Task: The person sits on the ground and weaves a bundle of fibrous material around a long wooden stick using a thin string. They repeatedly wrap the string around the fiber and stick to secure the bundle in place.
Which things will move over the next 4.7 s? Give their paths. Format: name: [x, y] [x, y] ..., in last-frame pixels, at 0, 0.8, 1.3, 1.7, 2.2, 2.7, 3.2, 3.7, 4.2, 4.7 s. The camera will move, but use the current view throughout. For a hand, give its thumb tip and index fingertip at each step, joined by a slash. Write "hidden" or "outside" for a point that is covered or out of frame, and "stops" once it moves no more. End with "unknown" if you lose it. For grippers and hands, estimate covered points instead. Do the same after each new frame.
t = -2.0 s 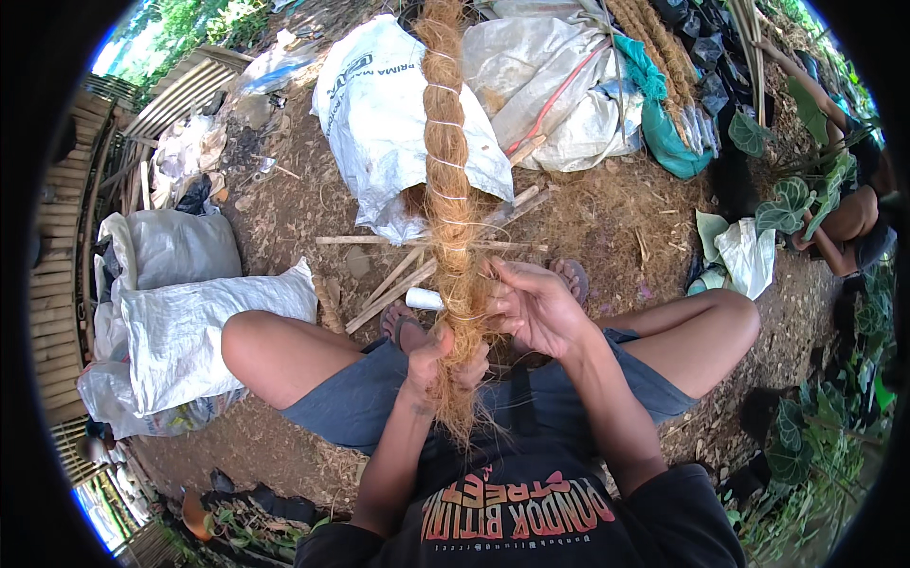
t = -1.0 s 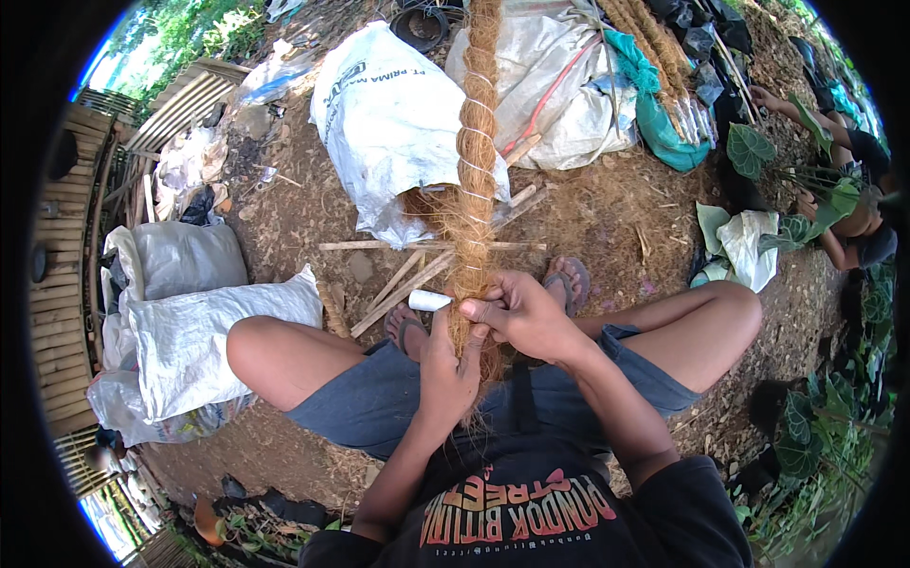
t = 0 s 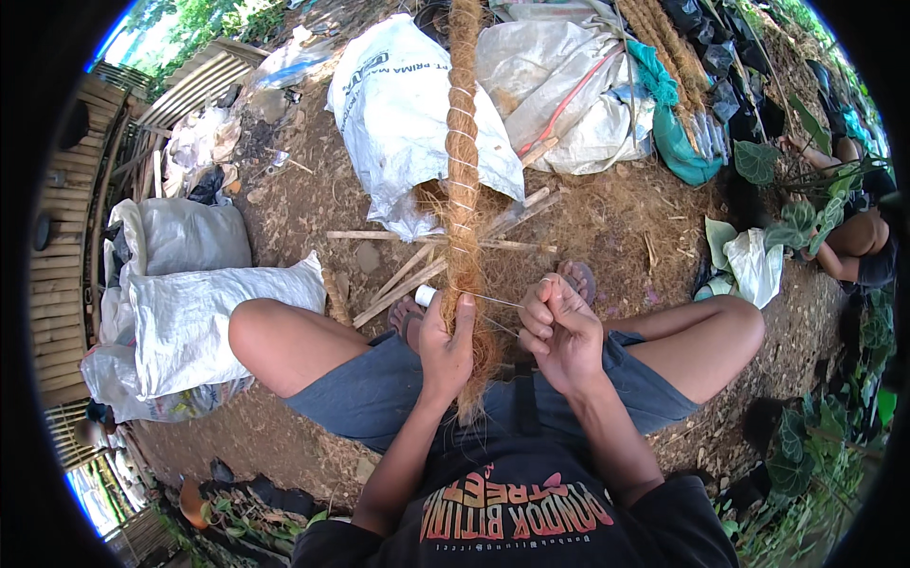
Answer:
coir-wrapped wooden stick: [464, 210] [480, 207] [501, 203] [511, 209] [541, 213] [520, 210] [517, 214] [506, 218] stops
thin white string: [499, 301] [490, 293] [496, 292] [499, 298] [513, 299] [502, 292] [506, 283] [498, 284] stops
left hand: [467, 297]/[470, 296] [478, 295]/[484, 287] [475, 294]/[497, 301] [473, 320]/[505, 327] [495, 317]/[493, 292] [534, 357]/[465, 289] [481, 342]/[473, 333] [463, 336]/[454, 328] [486, 350]/[464, 320] [482, 364]/[481, 348]
right hand: [557, 282]/[543, 292] [509, 296]/[526, 303] [498, 299]/[508, 311] [497, 327]/[484, 300] [507, 325]/[503, 315] [500, 305]/[496, 298] [501, 299]/[517, 306] [494, 299]/[512, 305] [497, 299]/[514, 307] [497, 298]/[502, 297]

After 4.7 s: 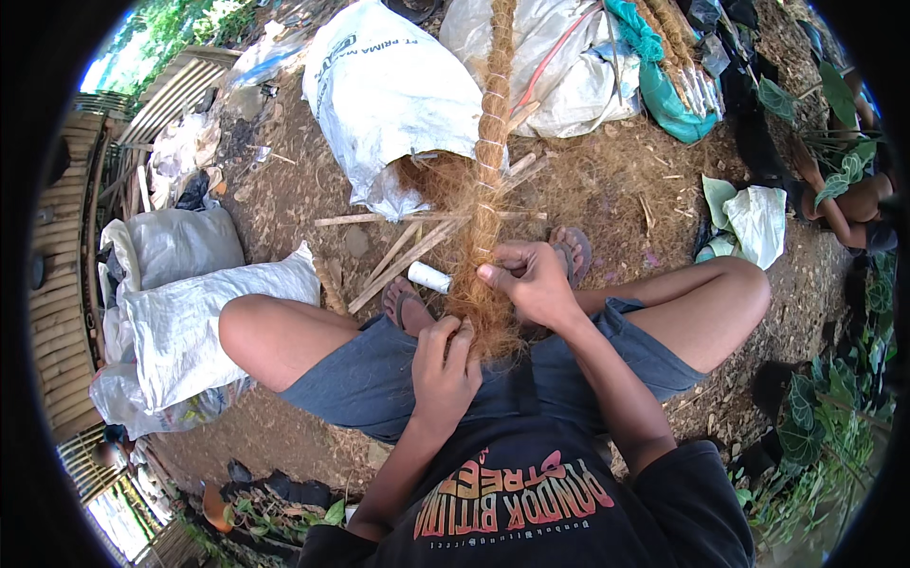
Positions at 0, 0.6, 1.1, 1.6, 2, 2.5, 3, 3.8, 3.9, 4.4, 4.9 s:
coir-wrapped wooden stick: [488, 192] [483, 192] [479, 189] [414, 195] [442, 196] [447, 204] [447, 207] [423, 197] [420, 196] [421, 180] [419, 182]
thin white string: [482, 256] [478, 259] [476, 260] [458, 286] [461, 277] [465, 278] [461, 277] [454, 281] [453, 281] [443, 270] [447, 272]
left hand: [472, 343]/[468, 326] [437, 319]/[450, 304] [478, 306]/[470, 293] [427, 311]/[443, 296] [422, 316]/[442, 303] [414, 294]/[421, 268] [472, 323]/[473, 287] [456, 314]/[454, 301] [452, 313]/[453, 303] [435, 295]/[451, 301] [412, 292]/[444, 311]
right hand: [482, 272]/[489, 270] [476, 272]/[475, 264] [473, 275]/[475, 265] [481, 255]/[449, 250] [449, 308]/[445, 297] [444, 305]/[458, 297] [446, 304]/[472, 300] [459, 268]/[450, 271] [476, 251]/[458, 262] [523, 238]/[502, 272] [514, 225]/[491, 246]

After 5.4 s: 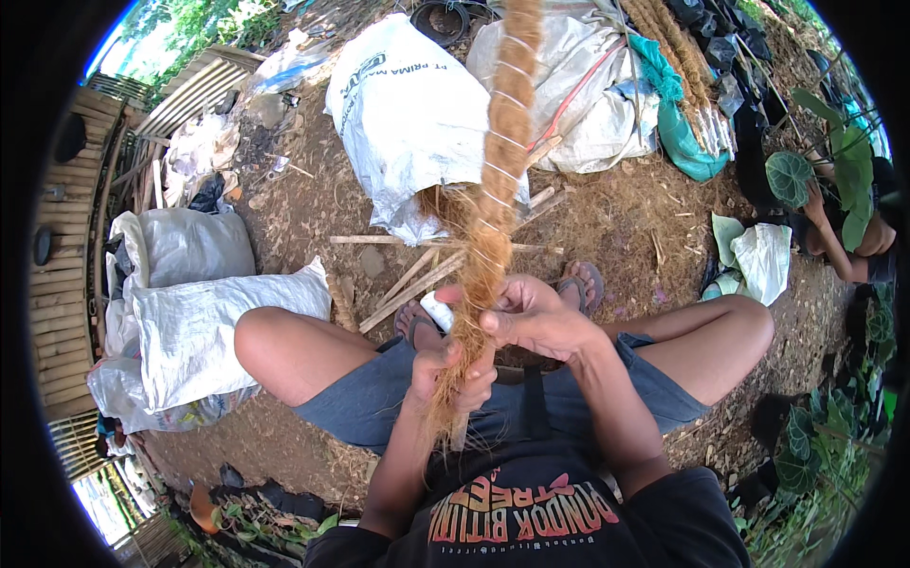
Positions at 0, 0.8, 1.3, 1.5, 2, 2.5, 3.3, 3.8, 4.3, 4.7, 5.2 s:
coir-wrapped wooden stick: [493, 216] [525, 197] [524, 201] [529, 199] [536, 201] [479, 211] [479, 219] [509, 228] [492, 228] [485, 230] [475, 237]
thin white string: [485, 310] [507, 289] [499, 285] [503, 280] [511, 272] [497, 295] [498, 312] [505, 318] [495, 310] stops
left hand: [446, 344]/[467, 374] [508, 311]/[476, 272] [533, 345]/[475, 283] [522, 332]/[467, 281] [504, 316]/[483, 278] [466, 307]/[487, 297] [461, 309]/[503, 322] [478, 339]/[512, 354] [491, 351]/[481, 320] [522, 371]/[499, 325] [496, 358]/[496, 340]
right hand: [484, 318]/[452, 300] [491, 301]/[485, 304] [485, 288]/[484, 295] [489, 285]/[490, 293] [497, 275]/[492, 280] [537, 253]/[498, 246] [549, 276]/[523, 274] [498, 328]/[492, 333] [482, 327]/[483, 321] [478, 330]/[473, 315] [497, 313]/[478, 309]

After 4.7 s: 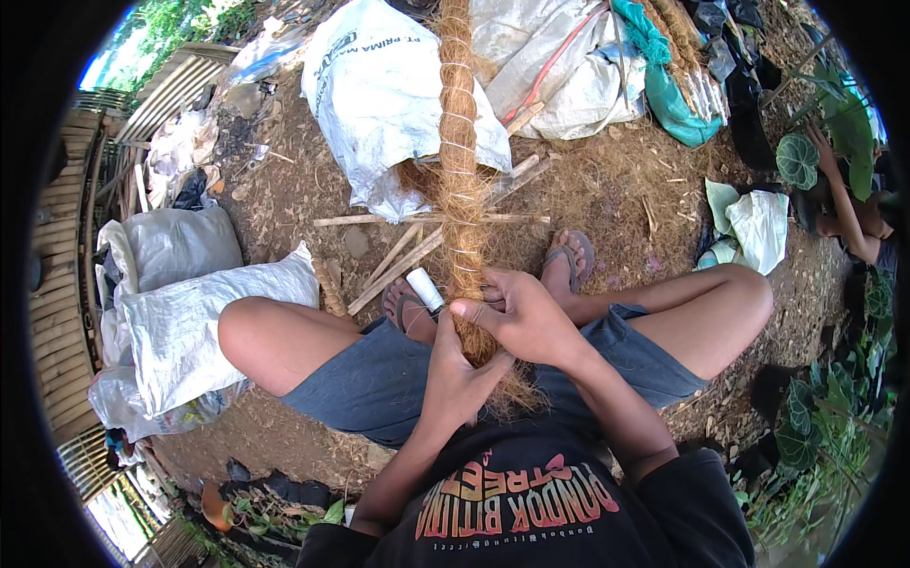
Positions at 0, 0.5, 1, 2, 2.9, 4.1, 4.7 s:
coir-wrapped wooden stick: [461, 202] [451, 210] [427, 192] [462, 161] [415, 204] [503, 214] [505, 210]
thin white string: [471, 287] [474, 282] [462, 305] [478, 307] [453, 319] [488, 313] [488, 294]
left hand: [507, 348]/[482, 301] [480, 336]/[480, 317] [448, 344]/[462, 345] [471, 358]/[444, 309] [425, 326]/[450, 318] [457, 328]/[495, 330] [497, 340]/[461, 306]
right hand: [457, 307]/[453, 292] [477, 289]/[457, 286] [484, 275]/[457, 274] [458, 336]/[457, 323] [511, 288]/[490, 296] [497, 308]/[466, 300] [474, 296]/[463, 299]

